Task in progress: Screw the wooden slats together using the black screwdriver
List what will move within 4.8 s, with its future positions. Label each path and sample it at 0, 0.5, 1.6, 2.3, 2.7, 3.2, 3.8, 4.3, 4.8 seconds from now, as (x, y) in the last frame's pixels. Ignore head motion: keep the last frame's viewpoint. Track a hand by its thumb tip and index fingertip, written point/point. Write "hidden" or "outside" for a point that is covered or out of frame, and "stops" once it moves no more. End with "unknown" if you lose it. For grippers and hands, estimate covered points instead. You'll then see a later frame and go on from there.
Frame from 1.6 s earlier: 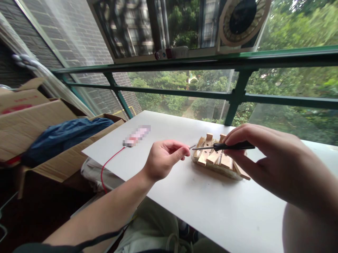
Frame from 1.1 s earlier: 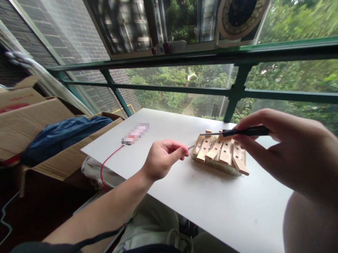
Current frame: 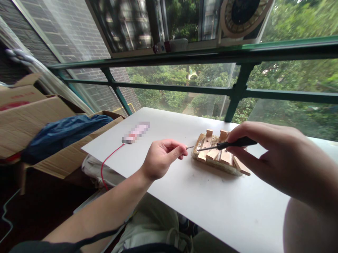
black screwdriver: (227, 145) (228, 142) (221, 141) (216, 143) (237, 123) (241, 122) (235, 121) (222, 125) (222, 117)
small metal screw: (190, 148) (189, 148) (185, 146) (183, 151) (194, 144) hidden hidden hidden hidden
left hand: (186, 148)/(186, 151) (186, 150)/(185, 146) (182, 148)/(180, 145) (179, 151)/(179, 149) (192, 144)/(193, 141) (205, 139)/(206, 139) stops
right hand: (234, 150)/(231, 146) (235, 148)/(235, 141) (227, 150)/(225, 143) (222, 146)/(223, 141) (240, 131)/(247, 118) (245, 128)/(262, 111) (239, 123)/(239, 110) (227, 127)/(229, 115) (227, 118)/(231, 105)

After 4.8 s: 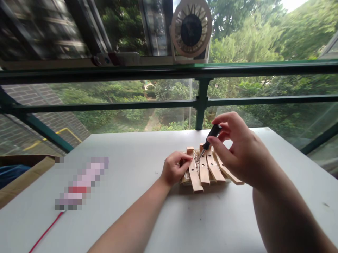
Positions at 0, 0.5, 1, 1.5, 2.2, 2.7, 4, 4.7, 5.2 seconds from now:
black screwdriver: (209, 141) (212, 141) (206, 140) (200, 143) (198, 142) (196, 144) (194, 144) stops
right hand: (214, 141)/(214, 127) (216, 141)/(216, 127) (210, 142)/(206, 131) (203, 145)/(199, 136) (201, 144)/(197, 135) (200, 146)/(195, 138) (198, 144)/(191, 137) (196, 145)/(191, 137) (195, 146)/(193, 140)

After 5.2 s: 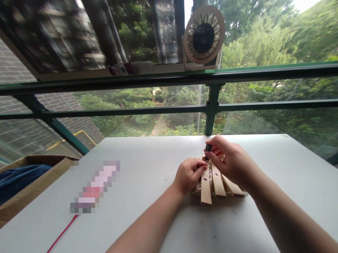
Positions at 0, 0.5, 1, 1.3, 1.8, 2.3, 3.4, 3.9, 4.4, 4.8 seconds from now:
right hand: (209, 155)/(207, 148) (210, 160)/(200, 148) (208, 158)/(207, 152) (208, 159)/(208, 153) (212, 158)/(198, 147) (208, 158)/(205, 153) (213, 160)/(200, 148) (208, 158)/(206, 153) (207, 158)/(209, 155) (211, 161)/(200, 149)

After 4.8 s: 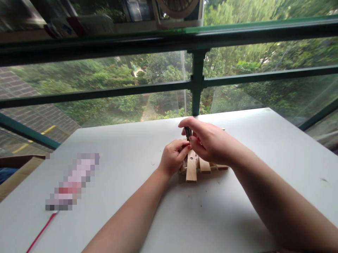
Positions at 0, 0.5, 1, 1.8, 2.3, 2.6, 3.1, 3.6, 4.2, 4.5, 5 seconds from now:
right hand: (194, 139)/(181, 128) (191, 137)/(190, 132) (191, 137)/(191, 131) (194, 138)/(181, 128) (191, 139)/(191, 134) (190, 138)/(192, 132) (190, 139)/(192, 133) (193, 140)/(181, 130) (189, 140)/(193, 135) (191, 142)/(185, 135) (191, 137)/(188, 132)

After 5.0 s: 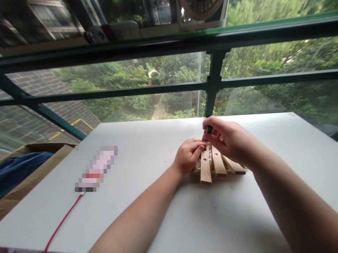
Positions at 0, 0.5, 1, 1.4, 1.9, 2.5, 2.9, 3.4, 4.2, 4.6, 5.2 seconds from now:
right hand: (208, 137)/(206, 132) (206, 139)/(210, 135) (205, 138)/(211, 135) (211, 139)/(201, 129) (210, 137)/(205, 136) (210, 143)/(203, 137) (210, 139)/(201, 130) (207, 138)/(211, 134) (211, 139)/(196, 130) (207, 138)/(202, 134) (204, 137)/(200, 132)

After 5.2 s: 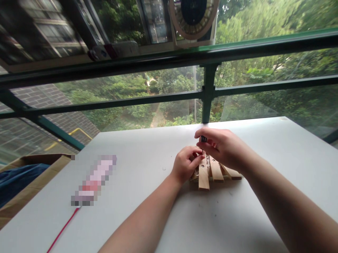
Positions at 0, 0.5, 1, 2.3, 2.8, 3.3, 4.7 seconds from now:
right hand: (201, 145)/(197, 140) (206, 149)/(189, 139) (202, 146)/(200, 140) (207, 145)/(196, 136) (205, 146)/(202, 140) (203, 145)/(207, 142) (207, 145)/(199, 137)

